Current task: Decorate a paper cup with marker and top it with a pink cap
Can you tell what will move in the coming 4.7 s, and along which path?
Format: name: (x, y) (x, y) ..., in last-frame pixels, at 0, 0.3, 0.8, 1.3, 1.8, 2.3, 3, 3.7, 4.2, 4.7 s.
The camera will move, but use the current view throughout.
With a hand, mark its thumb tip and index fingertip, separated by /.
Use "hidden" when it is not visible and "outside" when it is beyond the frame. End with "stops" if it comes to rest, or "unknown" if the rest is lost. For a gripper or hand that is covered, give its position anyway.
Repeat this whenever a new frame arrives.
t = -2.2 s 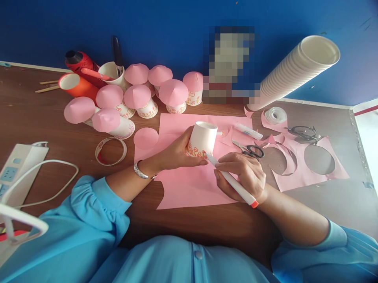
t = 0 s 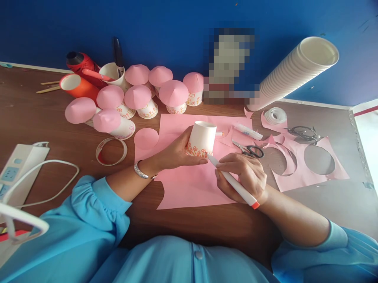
white marker with red end: (233, 182) (232, 182) (247, 149) (235, 144) (248, 161) (241, 180) (235, 180) stops
left hand: (211, 162)/(209, 131) (211, 162)/(213, 132) (209, 162)/(212, 130) (209, 172)/(216, 127) (210, 162)/(209, 129) (211, 161)/(209, 132) stops
right hand: (220, 166)/(218, 172) (218, 167)/(216, 173) (217, 162)/(231, 142) (208, 157)/(221, 137) (226, 172)/(234, 145) (224, 171)/(220, 167) (222, 170)/(217, 169) stops

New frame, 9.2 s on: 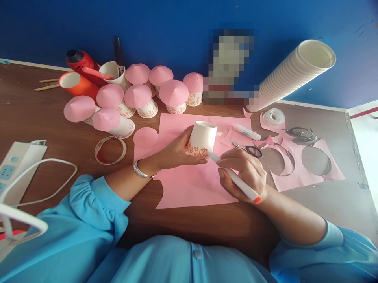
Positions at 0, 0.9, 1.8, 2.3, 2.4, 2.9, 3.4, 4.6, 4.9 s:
white marker with red end: (234, 177) (234, 178) (234, 178) (234, 179) (234, 179) (233, 180) (249, 145) (240, 179) (234, 181)
right hand: (222, 166)/(217, 166) (222, 167)/(216, 167) (223, 167)/(217, 167) (222, 168)/(216, 167) (222, 167)/(217, 168) (220, 168)/(217, 168) (221, 164)/(236, 135) (229, 189)/(219, 160) (220, 172)/(220, 172)

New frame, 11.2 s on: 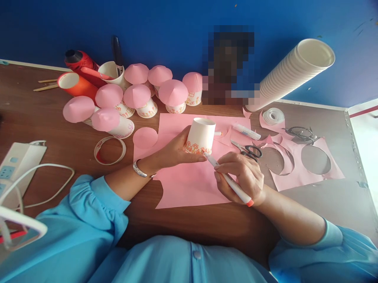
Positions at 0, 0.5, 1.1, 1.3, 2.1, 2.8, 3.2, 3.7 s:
white marker with red end: (229, 180) (234, 144) (244, 152) (245, 182) (238, 178) (234, 178) stops
right hand: (219, 170)/(217, 172) (206, 163)/(222, 138) (218, 164)/(226, 141) (230, 176)/(219, 164) (222, 168)/(220, 168) (220, 167)/(217, 168) stops

